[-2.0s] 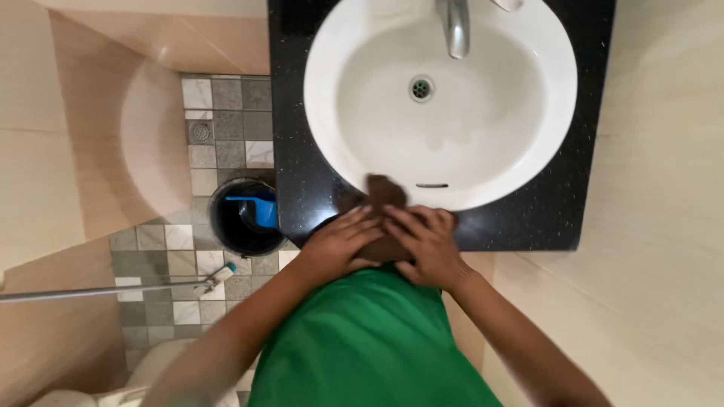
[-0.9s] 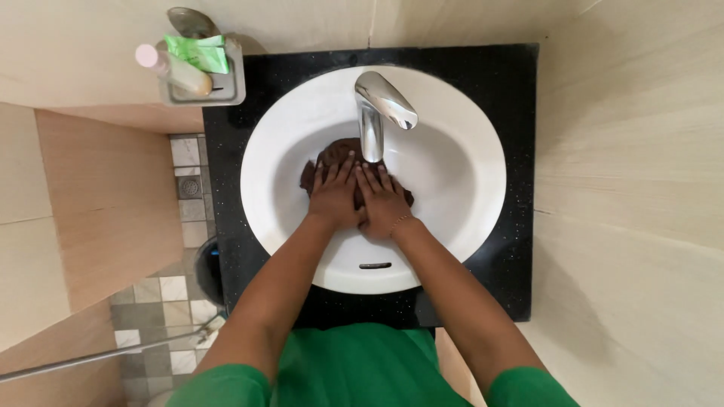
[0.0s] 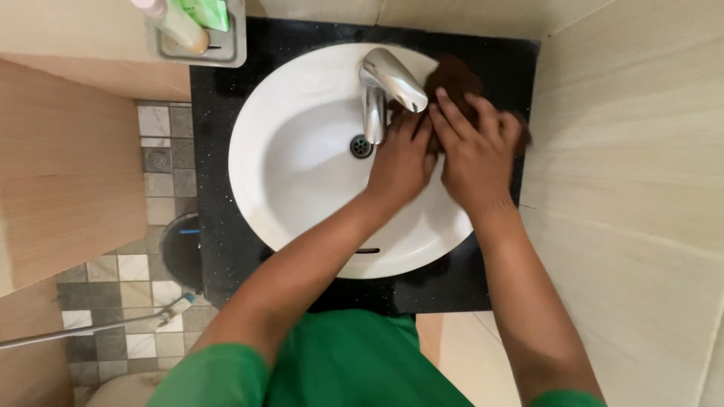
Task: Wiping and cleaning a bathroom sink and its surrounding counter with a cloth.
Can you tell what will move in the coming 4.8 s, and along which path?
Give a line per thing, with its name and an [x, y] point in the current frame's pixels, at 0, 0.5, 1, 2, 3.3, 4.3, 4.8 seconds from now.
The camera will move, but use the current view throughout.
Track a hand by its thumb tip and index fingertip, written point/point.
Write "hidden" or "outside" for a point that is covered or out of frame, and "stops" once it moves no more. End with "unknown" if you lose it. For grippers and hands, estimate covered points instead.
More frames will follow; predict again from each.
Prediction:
brown cloth: [456, 96] [412, 197] [386, 146] [306, 192] [241, 250] [196, 303] [331, 35]
left hand: [432, 153]/[432, 113] [410, 234]/[407, 211] [308, 195]/[298, 148] [269, 191]/[281, 148] [229, 290]/[231, 252] [193, 317]/[197, 304] [339, 108]/[331, 52]
right hand: [453, 138]/[432, 106] [410, 230]/[412, 204] [376, 192]/[387, 146] [319, 230]/[311, 206] [260, 284]/[237, 247] [208, 302]/[183, 301] [364, 106]/[331, 60]

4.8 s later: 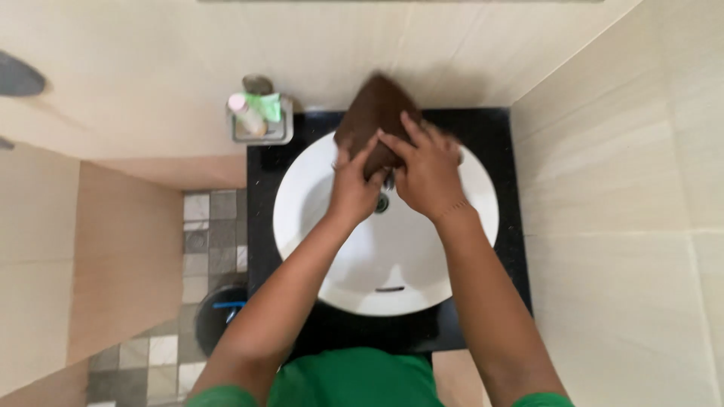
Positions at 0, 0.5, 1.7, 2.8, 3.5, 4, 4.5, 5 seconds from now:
brown cloth: [380, 121] [394, 203] [390, 126] [393, 112] [388, 116] [391, 172] [402, 231] [409, 171]
left hand: [381, 171]/[378, 132] [388, 240]/[391, 215] [387, 115]/[379, 104] [385, 112]/[379, 98] [382, 120]/[379, 98] [384, 214]/[393, 182] [387, 268]/[404, 234] [394, 184]/[404, 153]
right hand: [404, 168]/[380, 137] [403, 238]/[390, 214] [393, 111]/[385, 99] [396, 109]/[388, 93] [393, 112]/[389, 95] [402, 211]/[393, 185] [409, 264]/[406, 237] [415, 184]/[416, 159]

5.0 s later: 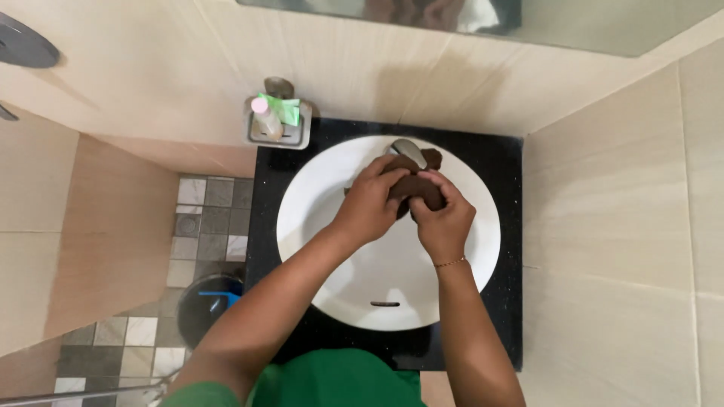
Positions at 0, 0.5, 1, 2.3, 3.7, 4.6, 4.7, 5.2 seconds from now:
brown cloth: [414, 184] [410, 228] [398, 200] [385, 194] [424, 172] [475, 136] [471, 155] [391, 251]
left hand: [398, 196]/[410, 166] [392, 260]/[409, 223] [388, 217]/[393, 180] [409, 236]/[404, 198] [400, 223]/[419, 202] [489, 171]/[497, 155] [471, 196]/[485, 177] [372, 274]/[376, 278]
right hand: [419, 198]/[423, 174] [417, 258]/[420, 230] [400, 225]/[396, 185] [399, 239]/[393, 212] [428, 235]/[431, 189] [490, 178]/[486, 147] [479, 195]/[485, 170] [384, 280]/[383, 272]

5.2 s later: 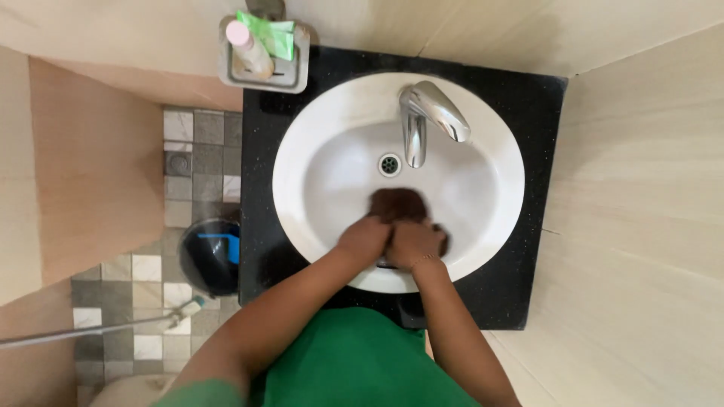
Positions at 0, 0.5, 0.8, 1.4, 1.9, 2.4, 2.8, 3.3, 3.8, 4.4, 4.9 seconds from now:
brown cloth: [402, 215] [441, 184] [382, 175] [499, 177] [343, 182] [405, 168] [301, 148] [388, 167] [351, 203] [323, 124] [393, 257]
left hand: [380, 238]/[385, 242] [320, 211]/[324, 184] [329, 213]/[314, 173] [324, 211]/[312, 176] [322, 214]/[305, 178] [320, 219]/[296, 169] [310, 227]/[270, 174] [383, 220]/[402, 186] [361, 215]/[360, 198] [322, 172]/[325, 150] [378, 278]/[390, 237]
right hand: [392, 246]/[392, 237] [441, 224]/[465, 173] [358, 196]/[380, 171] [487, 221]/[511, 186] [335, 217]/[338, 186] [374, 179]/[395, 165] [303, 202]/[297, 160] [395, 210]/[390, 184] [361, 229]/[358, 212] [336, 192]/[327, 157] [406, 271]/[390, 251]

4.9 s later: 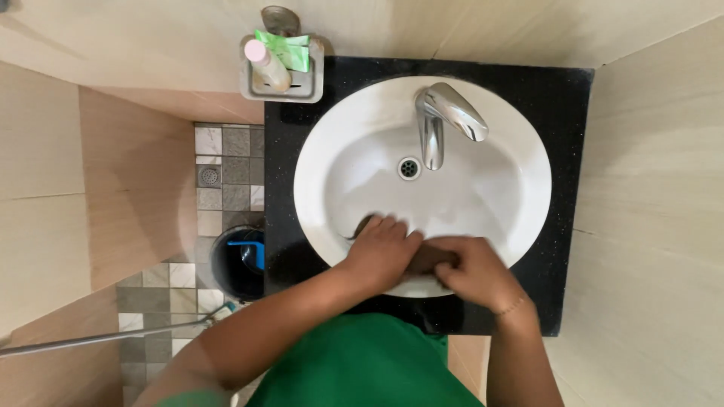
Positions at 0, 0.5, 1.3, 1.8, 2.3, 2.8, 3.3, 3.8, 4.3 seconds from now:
brown cloth: [421, 256] [420, 217] [426, 174] [368, 223] [420, 191] [424, 238] [394, 201] [378, 209] [354, 275]
left hand: [406, 277]/[416, 236] [407, 232]/[407, 196] [408, 184]/[420, 172] [381, 235]/[361, 225] [412, 230]/[409, 199] [425, 269]/[421, 247] [388, 230]/[401, 195] [385, 249]/[388, 225] [353, 309]/[356, 278]
right hand: [435, 269]/[418, 249] [422, 260]/[422, 223] [440, 207]/[435, 178] [370, 247]/[363, 233] [444, 215]/[423, 197] [415, 260]/[432, 251] [413, 238]/[410, 200] [392, 259]/[391, 228] [362, 308]/[361, 273]

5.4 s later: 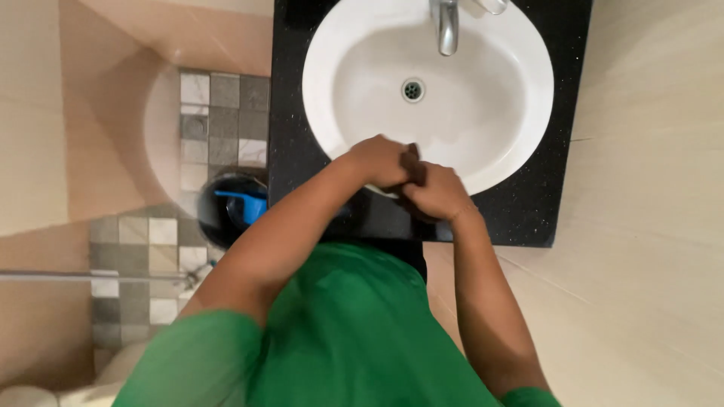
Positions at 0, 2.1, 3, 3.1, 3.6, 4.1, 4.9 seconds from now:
brown cloth: [412, 173] [244, 60] [326, 170] [328, 158] [340, 169] outside [419, 17]
left hand: [415, 182]/[408, 173] [281, 118]/[274, 71] [331, 215]/[312, 127] [324, 195]/[290, 104] [349, 211]/[333, 176] [428, 31]/outside [408, 64]/[418, 8]

